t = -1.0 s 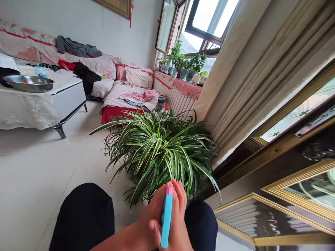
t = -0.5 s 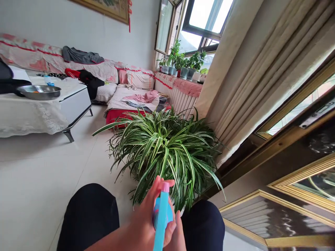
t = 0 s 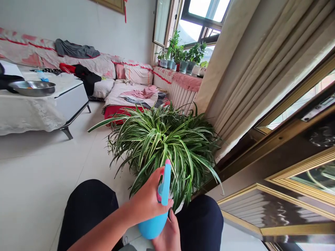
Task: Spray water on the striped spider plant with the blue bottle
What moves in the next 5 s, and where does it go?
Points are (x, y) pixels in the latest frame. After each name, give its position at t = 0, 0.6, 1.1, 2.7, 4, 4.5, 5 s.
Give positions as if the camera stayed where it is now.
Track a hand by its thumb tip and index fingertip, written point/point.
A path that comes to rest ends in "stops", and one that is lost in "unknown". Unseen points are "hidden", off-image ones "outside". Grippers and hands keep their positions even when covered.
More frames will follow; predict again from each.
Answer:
blue spray bottle with pink nozzle: (158, 207) (160, 205) (162, 209) (167, 214) (178, 233) stops
left hand: (169, 200)/(170, 169) (168, 189)/(168, 181) (173, 197)/(172, 174) (177, 196)/(178, 191) (189, 229)/(195, 223) (189, 228)/(197, 219) (184, 223)/(191, 207)
right hand: (170, 208)/(158, 202) (172, 205)/(162, 198) (172, 208)/(163, 203) (169, 214)/(166, 210) (179, 220)/(170, 223) unknown

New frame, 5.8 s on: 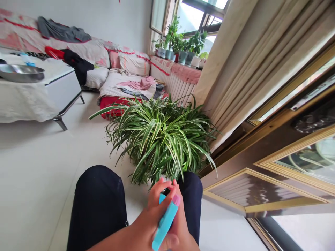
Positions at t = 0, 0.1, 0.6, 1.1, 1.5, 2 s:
blue spray bottle with pink nozzle: (164, 220) (161, 217) (145, 194) (151, 187) (152, 183) (154, 181)
left hand: (169, 209)/(170, 185) (166, 220)/(167, 189) (139, 181)/(151, 188) (144, 181)/(151, 186) (145, 181)/(152, 181) (146, 181)/(154, 180)
right hand: (161, 224)/(170, 191) (155, 226)/(167, 192) (143, 183)/(146, 166) (152, 172)/(155, 162) (152, 164)/(154, 162) (155, 166)/(156, 156)

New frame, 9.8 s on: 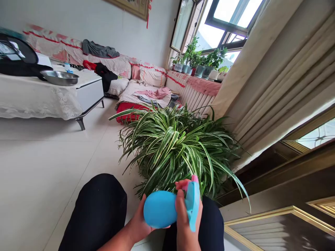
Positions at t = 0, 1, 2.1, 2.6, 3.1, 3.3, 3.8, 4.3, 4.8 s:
blue spray bottle with pink nozzle: (169, 208) hidden (194, 219) (175, 223) (180, 214) (160, 202) (149, 210) (151, 204) (142, 198)
left hand: (146, 195)/(165, 199) (154, 199)/(168, 197) (155, 201)/(172, 213) (152, 212)/(156, 194) unknown

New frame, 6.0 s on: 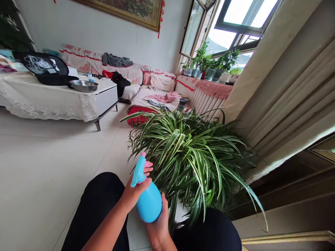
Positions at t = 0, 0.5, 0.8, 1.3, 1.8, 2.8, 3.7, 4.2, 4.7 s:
blue spray bottle with pink nozzle: (147, 196) (144, 196) (144, 196) (144, 198) (144, 199) (144, 198) (160, 210) (170, 209) (154, 208)
left hand: (150, 176)/(149, 161) (148, 171)/(148, 169) (147, 171)/(146, 170) (150, 173)/(148, 161) (150, 173)/(150, 165) (150, 176)/(149, 163) (169, 196)/(169, 172) (179, 194)/(184, 181) (164, 191)/(162, 172)
right hand: (162, 192)/(151, 192) (159, 194)/(149, 196) (160, 195)/(150, 197) (158, 199)/(149, 201) (157, 200)/(148, 202) (158, 200)/(147, 201) (166, 198)/(155, 195) (169, 198)/(159, 196) (170, 200)/(161, 190)

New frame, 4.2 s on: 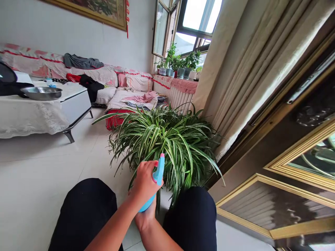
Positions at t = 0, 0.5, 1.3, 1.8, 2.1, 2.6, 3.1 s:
blue spray bottle with pink nozzle: (151, 191) (135, 192) (199, 208) (203, 224) (201, 223) (200, 218) (197, 216)
left hand: (157, 176)/(160, 165) (140, 174)/(138, 160) (170, 189)/(175, 193) (188, 170)/(190, 169) (190, 149)/(194, 146) (187, 141)/(192, 140) (185, 140)/(193, 140)
right hand: (151, 184)/(142, 184) (150, 183)/(143, 179) (207, 194)/(221, 183) (211, 201)/(217, 190) (206, 200)/(210, 189) (201, 197)/(199, 189) (196, 196)/(195, 192)

